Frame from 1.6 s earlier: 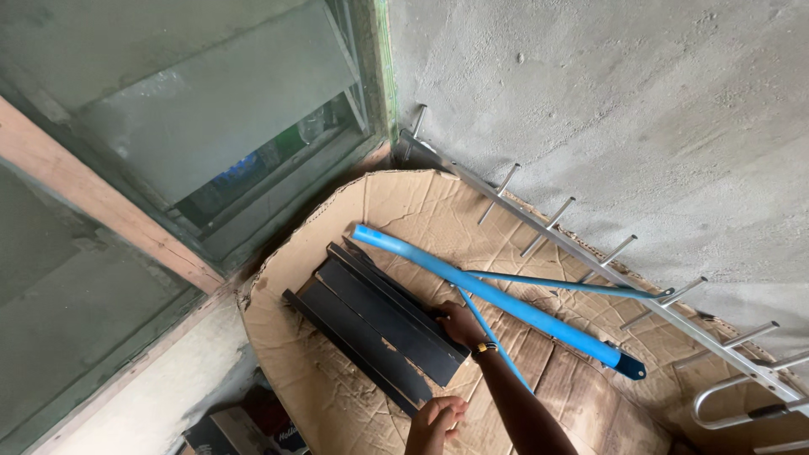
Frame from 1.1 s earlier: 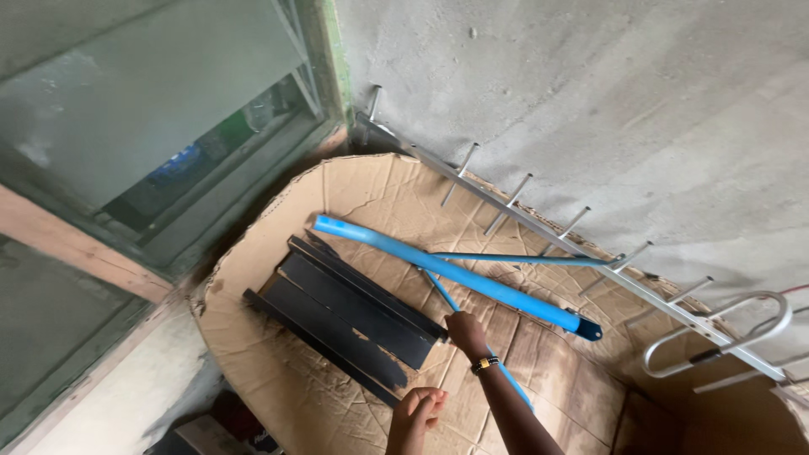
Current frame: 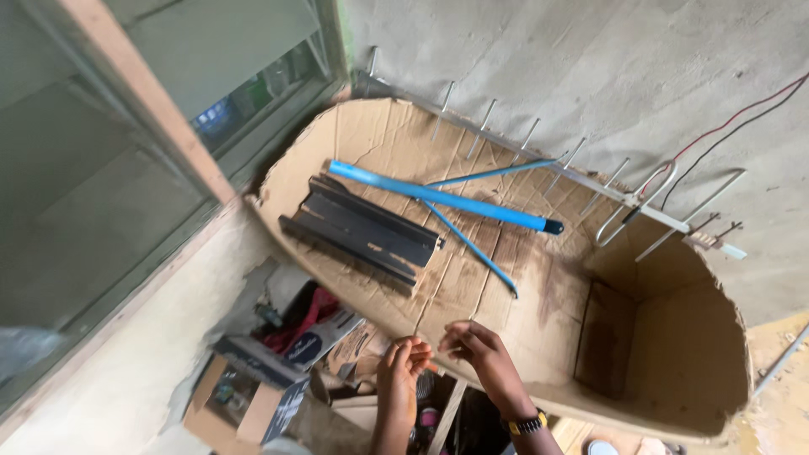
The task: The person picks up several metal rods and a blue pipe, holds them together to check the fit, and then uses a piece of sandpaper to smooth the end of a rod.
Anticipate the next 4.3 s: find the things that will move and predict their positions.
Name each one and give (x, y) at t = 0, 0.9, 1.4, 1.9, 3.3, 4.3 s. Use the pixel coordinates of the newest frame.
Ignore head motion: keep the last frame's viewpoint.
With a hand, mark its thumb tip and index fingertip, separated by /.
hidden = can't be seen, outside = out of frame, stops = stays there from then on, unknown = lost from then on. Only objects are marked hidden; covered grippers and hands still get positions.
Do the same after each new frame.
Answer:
left hand: (406, 343)/(419, 341) outside outside outside unknown
right hand: (461, 327)/(445, 327) outside outside outside unknown

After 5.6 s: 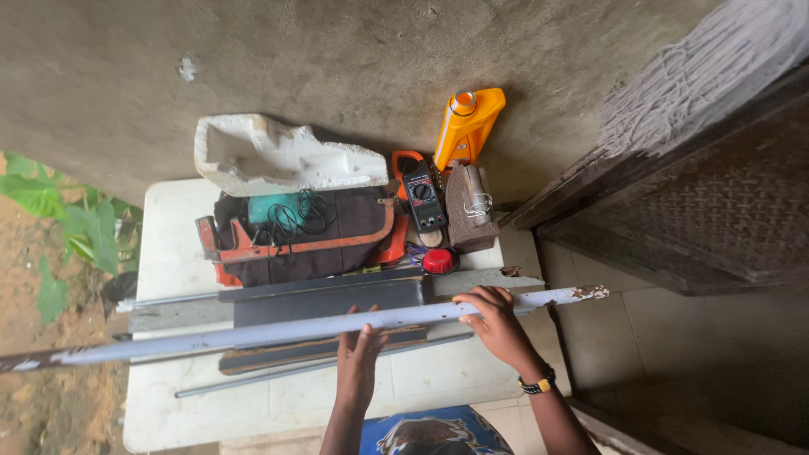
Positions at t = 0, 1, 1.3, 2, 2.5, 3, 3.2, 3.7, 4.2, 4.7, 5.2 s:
long white pipe with rusty ends: (310, 329) (410, 399) outside outside outside outside outside outside outside outside outside
left hand: (369, 327)/(365, 311) outside outside outside outside outside outside outside outside outside outside
right hand: (463, 320)/(459, 301) outside outside outside outside outside outside outside outside unknown

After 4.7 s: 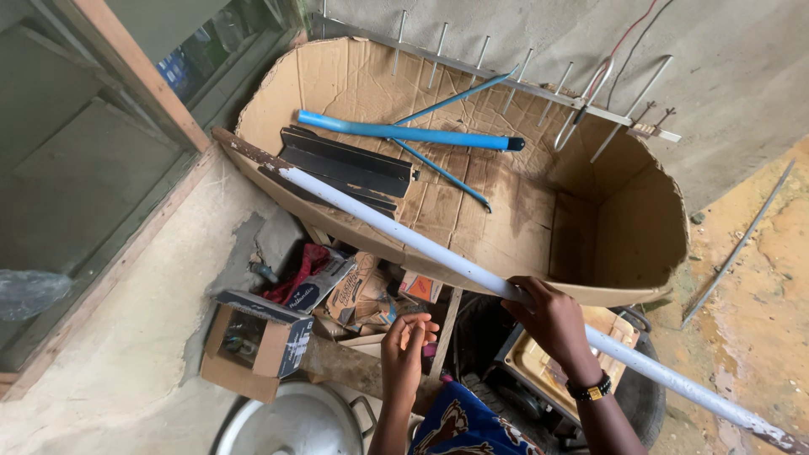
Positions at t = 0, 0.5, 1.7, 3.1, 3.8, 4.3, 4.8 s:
long white pipe with rusty ends: (487, 281) (491, 218) (444, 222) (442, 227) (387, 220) (396, 215) (444, 237)
left hand: (420, 323)/(430, 320) (440, 236)/(446, 237) (480, 223)/(481, 223) (370, 199)/(348, 209) (365, 197)/(364, 208) (368, 190)/(362, 204) (399, 215)/(394, 225)
right hand: (507, 305)/(515, 282) (504, 226)/(503, 208) (477, 234)/(468, 218) (447, 231)/(442, 215) (377, 206)/(384, 202) (382, 198)/(387, 193) (457, 243)/(456, 230)

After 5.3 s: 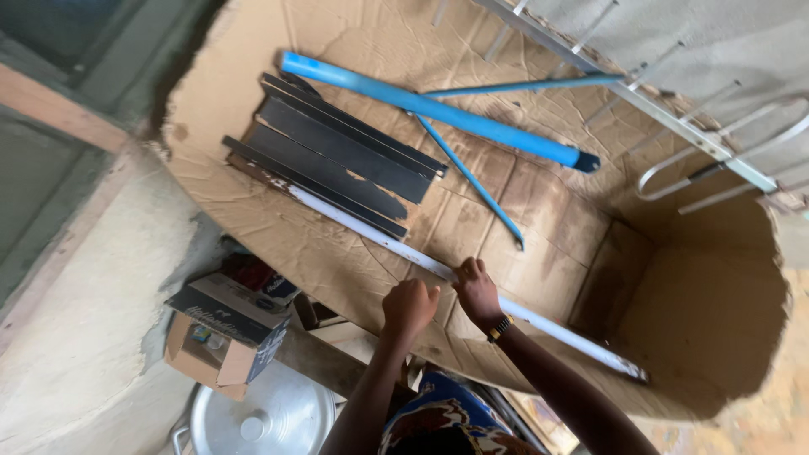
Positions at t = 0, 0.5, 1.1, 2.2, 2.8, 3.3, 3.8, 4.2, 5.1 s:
left hand: (436, 289)/(418, 297) (450, 301)/(452, 304) (420, 399)/(433, 395) outside outside outside outside outside outside
right hand: (451, 284)/(453, 270) (477, 305)/(479, 288) (492, 405)/(475, 398) outside outside outside outside outside outside

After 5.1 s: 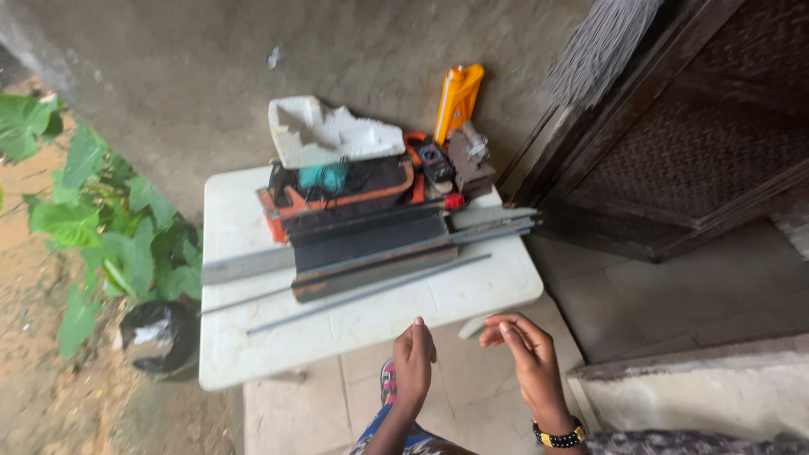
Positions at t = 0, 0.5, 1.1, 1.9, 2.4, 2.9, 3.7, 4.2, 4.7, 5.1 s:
old rusty clothes iron: (470, 161) (470, 161) (470, 161) (471, 157) (489, 144) (489, 200) (500, 313) outside outside outside
left hand: (416, 319)/(426, 350) (431, 229)/(426, 258) (465, 180)/(463, 198) unknown
right hand: (503, 325)/(486, 324) (480, 250)/(468, 257) (500, 197)/(490, 204) (467, 135)/(471, 141) (494, 124)/(496, 128) (509, 166)/(510, 171) (523, 316)/(526, 318) outside outside outside

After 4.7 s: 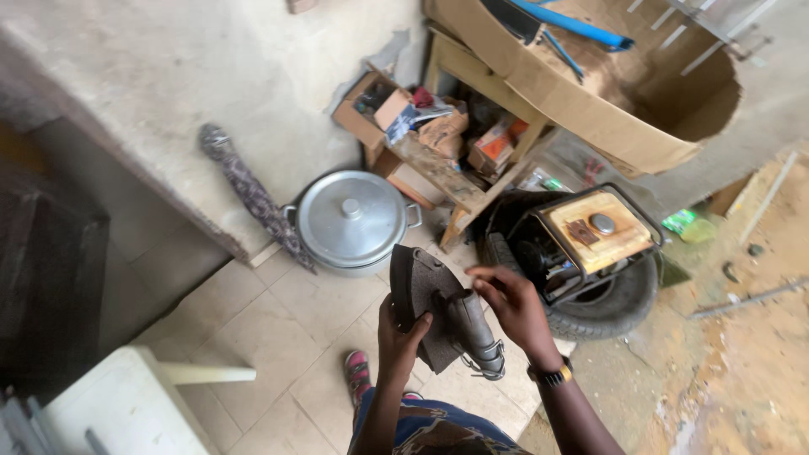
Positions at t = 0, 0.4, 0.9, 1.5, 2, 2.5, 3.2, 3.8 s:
old rusty clothes iron: (440, 312) (460, 240) (479, 173) (529, 121) (542, 64) (544, 30) outside outside
left hand: (426, 315)/(407, 291) (444, 259)/(431, 240) (460, 199)/(456, 193) (510, 135)/(503, 138) (522, 99)/(506, 106) (528, 67)/(514, 75) (575, 7)/(563, 13) outside/(594, 14)
right hand: (474, 288)/(465, 278) (471, 217)/(469, 209) (485, 156)/(489, 153) (571, 118)/(553, 131) (551, 81)/(560, 92) (551, 46)/(566, 54) outside outside

